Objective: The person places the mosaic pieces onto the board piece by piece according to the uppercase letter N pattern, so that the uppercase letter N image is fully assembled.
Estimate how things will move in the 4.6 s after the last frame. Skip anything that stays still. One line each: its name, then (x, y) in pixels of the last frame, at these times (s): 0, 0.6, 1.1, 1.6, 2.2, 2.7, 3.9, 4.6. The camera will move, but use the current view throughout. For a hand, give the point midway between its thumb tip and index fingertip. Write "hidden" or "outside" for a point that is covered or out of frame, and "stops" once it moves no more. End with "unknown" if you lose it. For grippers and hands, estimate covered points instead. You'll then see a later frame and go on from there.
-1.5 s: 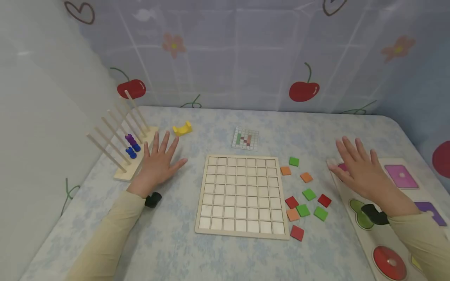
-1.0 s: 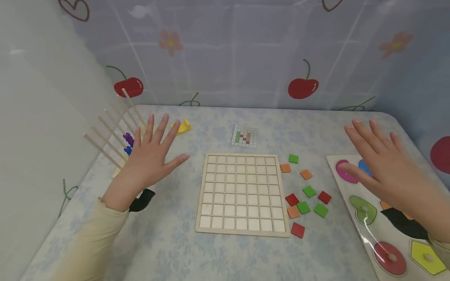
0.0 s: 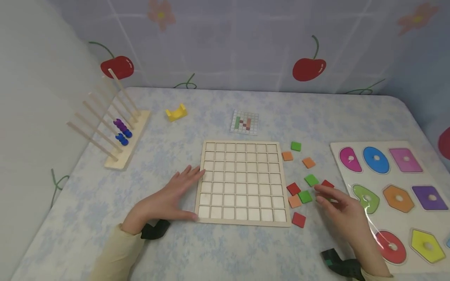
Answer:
green square tile: (323, 200) (322, 199) (316, 188) (252, 179) (220, 195) (217, 197) stops
right hand: (317, 191) (321, 197) (314, 187) (251, 180) (216, 195) (213, 198) (305, 196) (308, 195)

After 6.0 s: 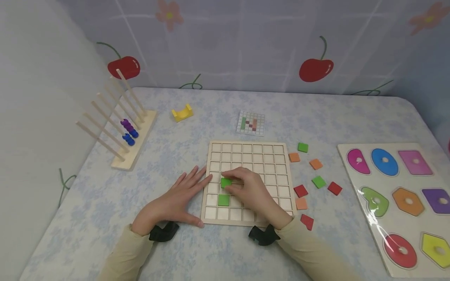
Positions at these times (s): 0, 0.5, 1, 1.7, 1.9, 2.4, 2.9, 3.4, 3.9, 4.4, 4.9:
green square tile: (319, 182) (319, 182) (319, 182) (319, 182) (318, 181) (318, 182) (316, 181) (282, 163) (228, 172) (225, 177) (225, 177)
right hand: (225, 182) (222, 187) (225, 185) (321, 172) (323, 176) (318, 180) (317, 178) (282, 162) (227, 170) (223, 174) (229, 169)

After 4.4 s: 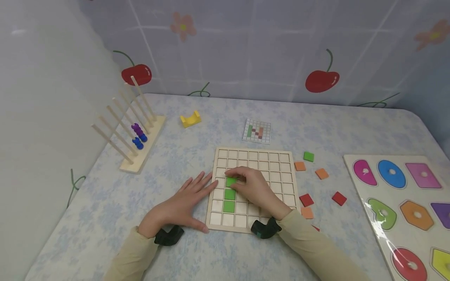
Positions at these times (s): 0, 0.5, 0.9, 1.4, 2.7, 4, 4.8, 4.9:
green square tile: (309, 157) (309, 157) (308, 156) (307, 154) (294, 147) (231, 172) stops
right hand: (229, 179) (235, 174) (293, 141) (309, 149) (291, 144) (229, 171) (314, 189) (317, 195)

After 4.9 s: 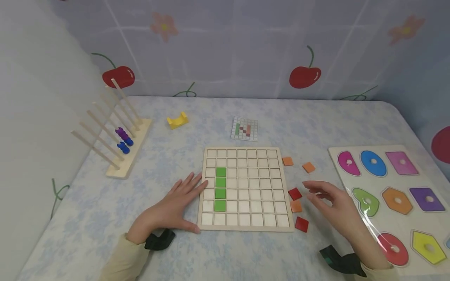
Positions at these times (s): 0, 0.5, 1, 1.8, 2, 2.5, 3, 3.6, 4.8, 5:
red square tile: (302, 225) (302, 225) (299, 223) (305, 202) (292, 188) (244, 175) (232, 180) stops
right hand: (305, 189) (301, 215) (298, 218) (305, 203) (293, 189) (246, 174) (231, 179) (237, 174) (289, 161) (290, 161)

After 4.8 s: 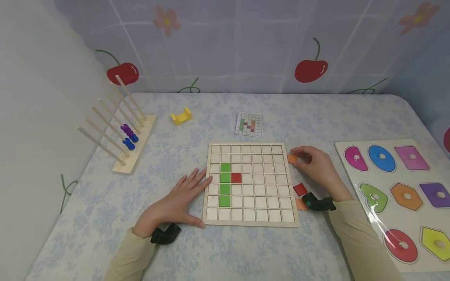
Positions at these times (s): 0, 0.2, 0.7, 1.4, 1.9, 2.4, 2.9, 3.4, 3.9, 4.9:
orange square tile: (292, 158) (292, 159) (285, 151) (259, 166) stops
red square tile: (300, 190) (300, 190) (300, 190) (300, 190) (300, 190) (300, 190) (300, 190) (300, 187) (268, 185) (248, 190)
right hand: (295, 157) (295, 157) (288, 151) (260, 164) (259, 165) (292, 166) (302, 189) (303, 186) (271, 184) (250, 187)

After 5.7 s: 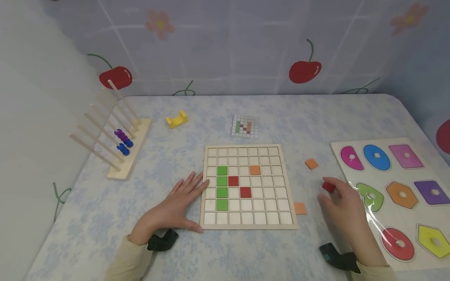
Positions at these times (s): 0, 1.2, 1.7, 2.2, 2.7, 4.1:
red square tile: (328, 187) (279, 190) (262, 202) (259, 203) stops
orange square tile: (300, 208) (300, 208) (300, 208) (300, 208) (300, 208) (287, 185)
right hand: (324, 187) (281, 189) (261, 202) (260, 203) (301, 198) (285, 184)

